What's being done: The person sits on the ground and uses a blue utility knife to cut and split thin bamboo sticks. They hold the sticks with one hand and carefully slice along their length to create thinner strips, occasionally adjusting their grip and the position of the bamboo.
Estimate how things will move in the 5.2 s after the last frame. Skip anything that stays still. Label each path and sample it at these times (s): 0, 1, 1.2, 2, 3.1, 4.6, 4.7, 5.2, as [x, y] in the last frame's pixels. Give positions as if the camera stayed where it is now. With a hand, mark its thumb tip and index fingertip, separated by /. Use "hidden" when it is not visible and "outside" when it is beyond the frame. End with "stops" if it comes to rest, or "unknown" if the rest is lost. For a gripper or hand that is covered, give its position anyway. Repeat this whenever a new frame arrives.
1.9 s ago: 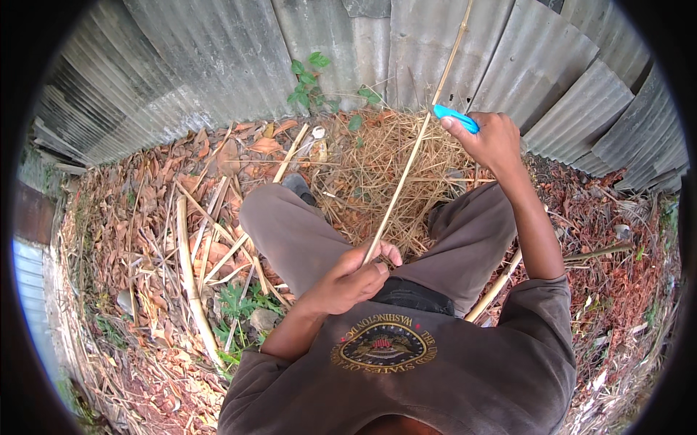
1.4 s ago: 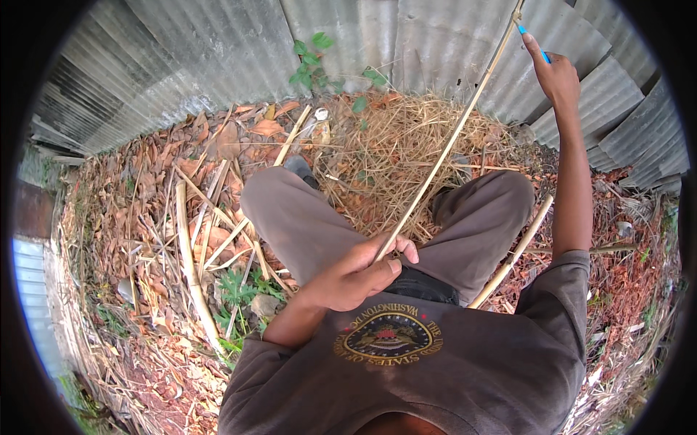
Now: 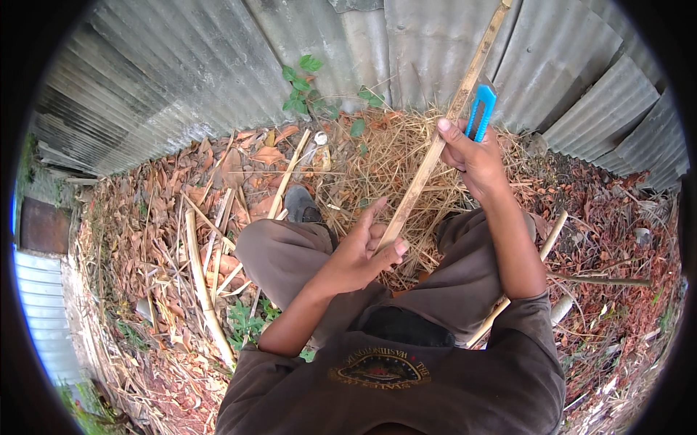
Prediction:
long thin bamboo strip: [444, 133] [394, 103] [397, 108] [399, 133] [386, 118] [389, 125] [390, 135] [385, 134]
blue utility knife: [480, 113] [390, 191] [403, 171] [383, 185] [402, 157] [434, 89] [440, 85] [434, 110]
left hand: [403, 245]/[387, 203] [360, 210]/[315, 169] [360, 214]/[310, 172] [351, 234]/[315, 190] [354, 229]/[313, 197] [339, 265]/[307, 224] [340, 268]/[309, 228] [333, 267]/[298, 231]
right hand: [440, 123]/[456, 142] [380, 202]/[414, 191] [385, 190]/[423, 184] [376, 185]/[418, 184] [386, 176]/[423, 173] [418, 99]/[452, 102] [424, 90]/[457, 99] [417, 117]/[455, 130]

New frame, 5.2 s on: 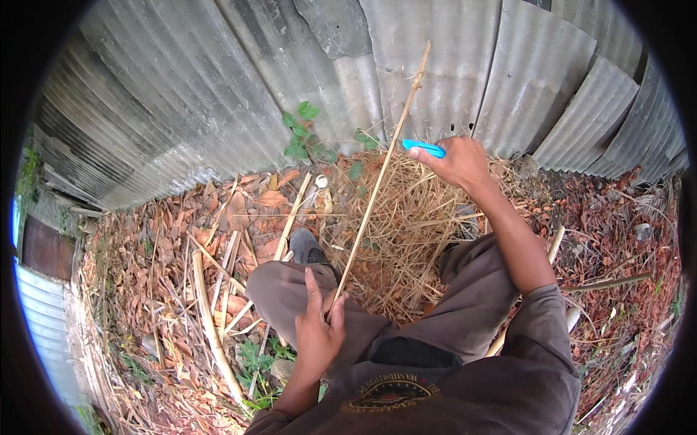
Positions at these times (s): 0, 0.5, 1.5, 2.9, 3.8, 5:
long thin bamboo strip: [381, 176] [367, 186] [373, 186] [411, 156] [398, 144] [426, 206]
blue utility knife: [425, 149] [397, 182] [409, 175] [468, 110] [416, 172] [474, 119]
left hand: [339, 301]/[306, 269] [332, 303]/[296, 272] [315, 309]/[288, 277] [381, 269]/[360, 238] [376, 253]/[338, 220] [374, 326]/[350, 287]
right hand: [410, 157]/[446, 166] [387, 192]/[423, 189] [401, 171]/[437, 176] [471, 117]/[467, 137] [401, 192]/[440, 180] [458, 122]/[486, 140]

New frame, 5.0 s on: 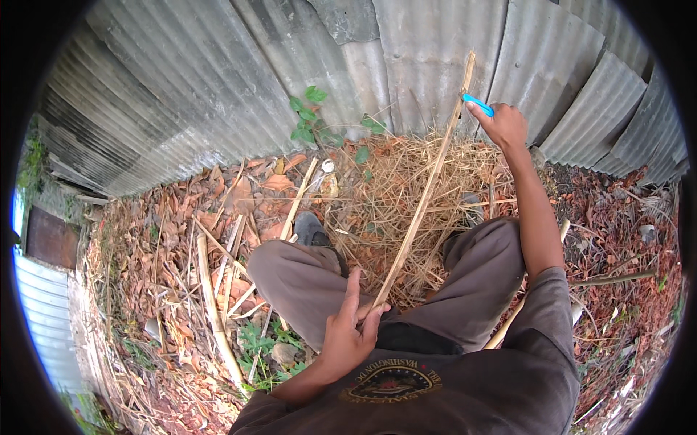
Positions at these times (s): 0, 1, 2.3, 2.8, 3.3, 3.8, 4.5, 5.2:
long thin bamboo strip: [430, 187] [393, 129] [408, 177] [415, 183] [383, 189] [405, 189] [369, 183] [382, 131]
blue utility knife: [479, 105] [403, 183] [460, 112] [475, 114] [519, 188] [499, 242] [467, 303] [467, 303]
left hand: [376, 307]/[352, 266] [363, 246]/[330, 207] [358, 291]/[330, 248] [353, 300]/[327, 255] [333, 307]/[305, 273] [342, 278]/[317, 242] [293, 208]/[301, 175] [324, 87]/[313, 63]
right hand: [464, 107]/[491, 127] [394, 203]/[433, 179] [445, 114]/[476, 131] [462, 118]/[492, 126] [517, 191]/[517, 212] [477, 312]/[478, 314] [458, 376]/[475, 388] [465, 379]/[475, 386]

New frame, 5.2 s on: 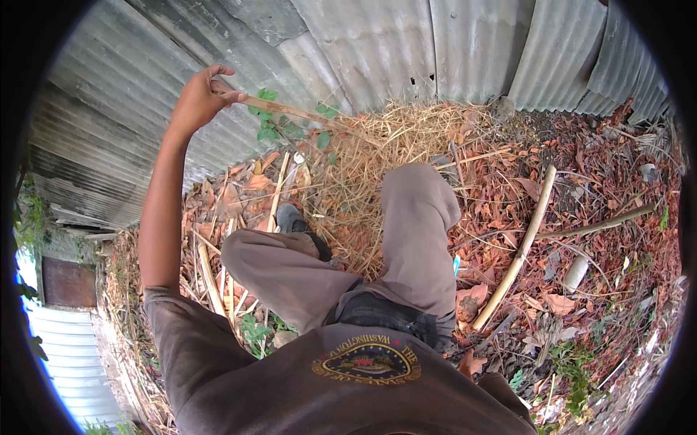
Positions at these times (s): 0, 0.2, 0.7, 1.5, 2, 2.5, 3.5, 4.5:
long thin bamboo strip: [305, 114] [300, 93] [250, 137] [244, 151] [248, 149] [250, 153] [263, 163] [260, 157]
machete with a dark blade: [495, 332] [492, 335] [519, 289] [319, 179] [331, 187] [320, 187] [312, 201] [315, 180]
left hand: [241, 92]/[231, 75] [244, 53]/[232, 51] [147, 100]/[155, 90] [190, 109]/[199, 100] [192, 111]/[203, 107] [182, 118]/[203, 112] [206, 103]/[204, 99] [193, 110]/[216, 108]
right hand: [471, 349]/[482, 355] [471, 352]/[483, 357] [515, 323]/[531, 317] [357, 222]/[366, 206] [370, 224]/[379, 214] [358, 227]/[367, 219] [361, 224]/[364, 219] [362, 219]/[367, 212]

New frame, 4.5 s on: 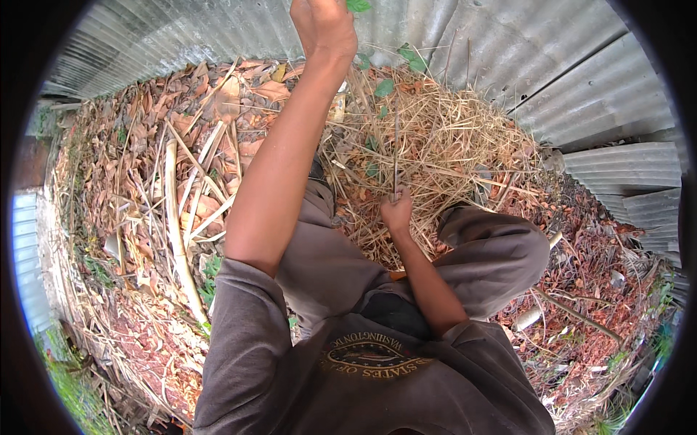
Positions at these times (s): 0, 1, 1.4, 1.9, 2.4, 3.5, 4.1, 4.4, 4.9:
long thin bamboo strip: [359, 96] [351, 89] [342, 95] [336, 87] [337, 86] [309, 89] [392, 126] [426, 155] [466, 222]
blue utility knife: hidden hidden hidden hidden hidden [443, 276] [443, 278] [485, 290] [553, 201]
machete with a dark blade: [396, 154] [410, 145] [432, 111] [429, 105] [470, 142] [463, 341] [470, 337] [470, 337] hidden
left hand: outside outside outside/[299, 5] outside/[296, 6] outside unknown
right hand: [396, 200]/[404, 194] [379, 199]/[386, 193] [391, 184]/[399, 178] [379, 176]/[384, 165] [452, 229]/[459, 212] [437, 346]/[446, 348] [432, 280]/[435, 288] [469, 293]/[469, 292] [535, 206]/[523, 197]

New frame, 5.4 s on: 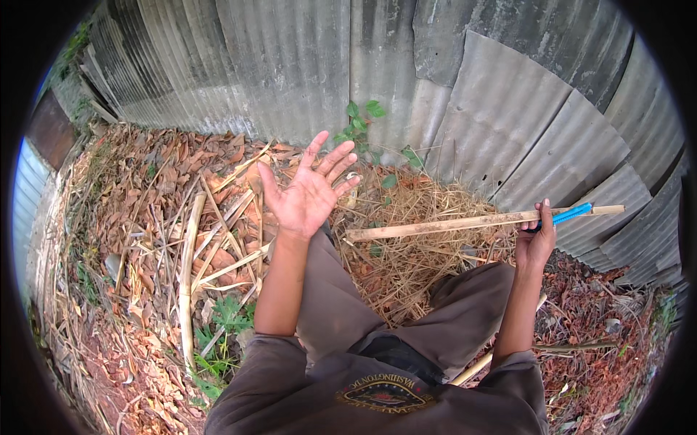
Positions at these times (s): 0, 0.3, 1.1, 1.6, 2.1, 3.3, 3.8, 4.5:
long thin bamboo strip: [485, 221] [491, 211] [464, 190] [458, 186] [447, 205] [427, 221] [419, 215] [423, 206]
blue utility knife: [566, 215] [529, 176] [512, 158] [515, 158] [507, 165] [460, 185] [482, 179] [471, 170]
left hand: [259, 162]/[331, 134] [394, 146]/[409, 157] [429, 227]/[429, 242] [463, 165]/[463, 187] [440, 186]/[456, 225] [434, 215]/[435, 228] [423, 204]/[429, 222] [425, 199]/[432, 217]
right hand: [548, 202]/[540, 205] [504, 181]/[501, 190] [494, 158]/[483, 162] [499, 157]/[487, 159] [488, 169]/[482, 176] [454, 195]/[454, 203] [487, 191]/[476, 177] [476, 176]/[477, 173]

